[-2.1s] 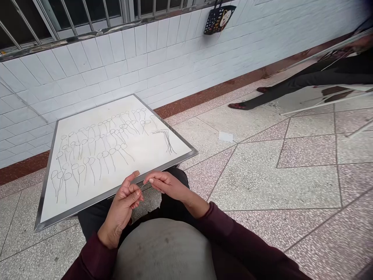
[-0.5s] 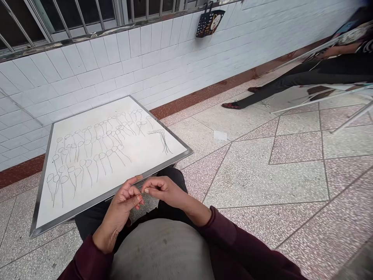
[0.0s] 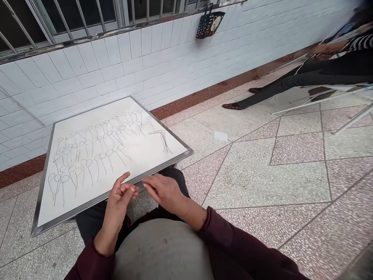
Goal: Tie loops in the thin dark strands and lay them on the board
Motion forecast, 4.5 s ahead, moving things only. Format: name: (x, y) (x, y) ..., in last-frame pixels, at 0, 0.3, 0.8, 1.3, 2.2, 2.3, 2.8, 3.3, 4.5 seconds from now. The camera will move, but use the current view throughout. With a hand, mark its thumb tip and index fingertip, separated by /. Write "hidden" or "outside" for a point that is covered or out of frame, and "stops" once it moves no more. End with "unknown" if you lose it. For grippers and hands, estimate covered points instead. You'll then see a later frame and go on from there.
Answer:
thin dark strand: (140, 185) (139, 190) (137, 193) (136, 192) (136, 192) (136, 191) (134, 192) (132, 196) (133, 197)
left hand: (134, 185)/(129, 172) (137, 186)/(132, 173) (132, 187)/(122, 171) (135, 188)/(125, 173) (134, 189)/(125, 175) (134, 189)/(125, 175) (132, 189)/(124, 175) (131, 193)/(123, 175) (127, 193)/(119, 177)
right hand: (147, 185)/(143, 184) (143, 196)/(138, 198) (140, 200)/(138, 197) (138, 196)/(138, 199) (138, 196)/(138, 196) (138, 196)/(138, 198) (139, 196)/(135, 198) stops

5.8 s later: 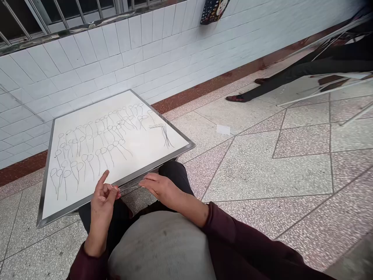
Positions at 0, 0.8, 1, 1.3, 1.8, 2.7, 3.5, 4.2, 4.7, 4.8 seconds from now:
thin dark strand: (130, 186) (132, 189) (132, 188) (132, 186) (130, 187) (132, 180) (133, 173) (139, 170) (143, 170) (143, 170)
left hand: (118, 184)/(108, 171) (122, 185)/(115, 173) (121, 185)/(113, 172) (116, 184)/(109, 173) (113, 184)/(105, 173) (123, 181)/(108, 166) (116, 176)/(113, 165) (128, 176)/(126, 166) (136, 179)/(133, 166) (136, 180)/(133, 167)
right hand: (144, 185)/(138, 186) (145, 187)/(138, 189) (146, 186)/(140, 188) (149, 182)/(144, 183) (149, 186)/(143, 187) (142, 178)/(138, 177) (142, 172)/(141, 174) (143, 170)/(140, 171) (147, 168)/(145, 170) (147, 167)/(145, 169)

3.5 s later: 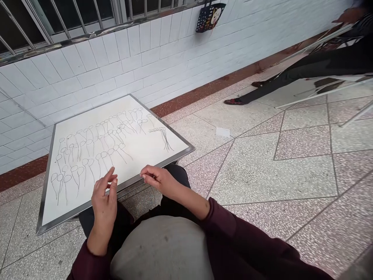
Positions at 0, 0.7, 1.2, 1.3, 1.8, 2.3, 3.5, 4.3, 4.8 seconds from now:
thin dark strand: (134, 178) (140, 175) (144, 175) (144, 174) (145, 175) (147, 173) (156, 168) (153, 164) (145, 170)
left hand: (117, 181)/(115, 170) (130, 181)/(127, 171) (137, 184)/(134, 171) (137, 185)/(135, 171) (138, 184)/(136, 170) (135, 185)/(139, 168) (145, 176)/(147, 161) (129, 173)/(127, 160) (137, 174)/(130, 161)
right hand: (143, 177)/(142, 179) (144, 174)/(141, 175) (148, 173)/(146, 174) (149, 172)/(147, 174) (146, 173)/(144, 174) (149, 171)/(147, 172) (157, 167)/(156, 167) (158, 163)/(157, 164) (152, 167)/(148, 169)

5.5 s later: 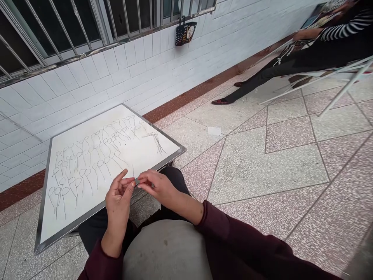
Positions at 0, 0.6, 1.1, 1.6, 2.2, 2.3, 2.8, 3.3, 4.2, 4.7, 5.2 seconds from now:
thin dark strand: (136, 182) (132, 188) (137, 185) (129, 187) (130, 188) (130, 188) (132, 187) stops
left hand: (133, 182)/(126, 171) (122, 180)/(113, 171) (116, 181)/(106, 171) (123, 183)/(113, 172) (125, 183)/(114, 174) (125, 183)/(115, 174) (127, 187)/(122, 176) (129, 186)/(123, 175) (134, 184)/(125, 171) (131, 183)/(122, 172) (128, 184)/(120, 174)
right hand: (138, 185)/(138, 181) (139, 189)/(137, 191) (151, 184)/(147, 180) (134, 189)/(130, 188) (133, 188)/(132, 191) (133, 188)/(132, 191) (136, 186)/(138, 190) (137, 184)/(139, 188) (137, 184)/(139, 187) (138, 183)/(137, 187) (137, 190)/(137, 193)

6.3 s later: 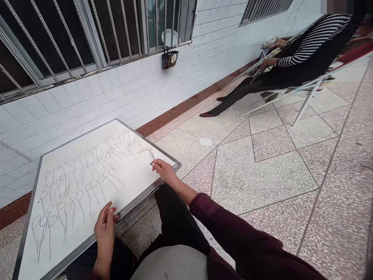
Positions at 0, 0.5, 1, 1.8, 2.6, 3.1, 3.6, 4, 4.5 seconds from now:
thin dark strand: (152, 162) (152, 153) hidden hidden hidden hidden hidden hidden hidden
thin dark looped strand: (115, 177) (115, 177) (115, 177) (122, 180) (120, 196) (129, 198) (132, 203) (132, 204) (134, 206)
left hand: (112, 207)/(111, 203) (112, 208)/(110, 206) (112, 209)/(110, 208) (113, 212)/(114, 209) (118, 193)/(112, 187) (127, 197)/(120, 189) (127, 203)/(122, 193) (129, 204)/(124, 193) (132, 206)/(125, 193)
right hand: (152, 163)/(151, 166) (154, 154)/(153, 156) (157, 153)/(154, 154) (125, 182)/(124, 183) (131, 207)/(133, 211) (135, 194)/(133, 195) (135, 199)/(135, 199) (135, 199)/(131, 199) (138, 197)/(137, 201)

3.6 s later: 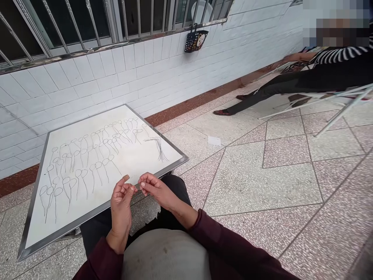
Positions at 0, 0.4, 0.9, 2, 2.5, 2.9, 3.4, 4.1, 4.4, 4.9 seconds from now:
thin dark looped strand: (137, 186) (137, 187) (139, 189) (147, 192) (151, 186) (151, 190) (146, 193) (147, 190) (149, 186) (148, 193)
left hand: (132, 185)/(127, 176) (134, 187)/(129, 176) (137, 188)/(131, 176) (143, 197)/(143, 183) (145, 186)/(143, 175) (149, 193)/(146, 179) (147, 193)/(144, 180) (143, 200)/(141, 186) (139, 190)/(133, 177) (150, 193)/(143, 177)
right hand: (141, 183)/(139, 183) (141, 183)/(136, 182) (143, 181)/(142, 185) (152, 184)/(149, 188) (153, 180)/(151, 184) (152, 186)/(148, 187) (147, 190)/(145, 192) (150, 183)/(149, 186) (154, 180)/(153, 182) (148, 189)/(147, 187)

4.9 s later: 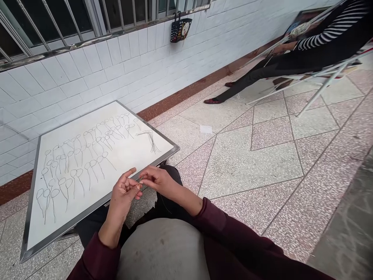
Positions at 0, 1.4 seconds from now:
left hand: (142, 183)/(135, 170) (134, 182)/(128, 170)
right hand: (140, 180)/(139, 178) (147, 170)/(141, 175)

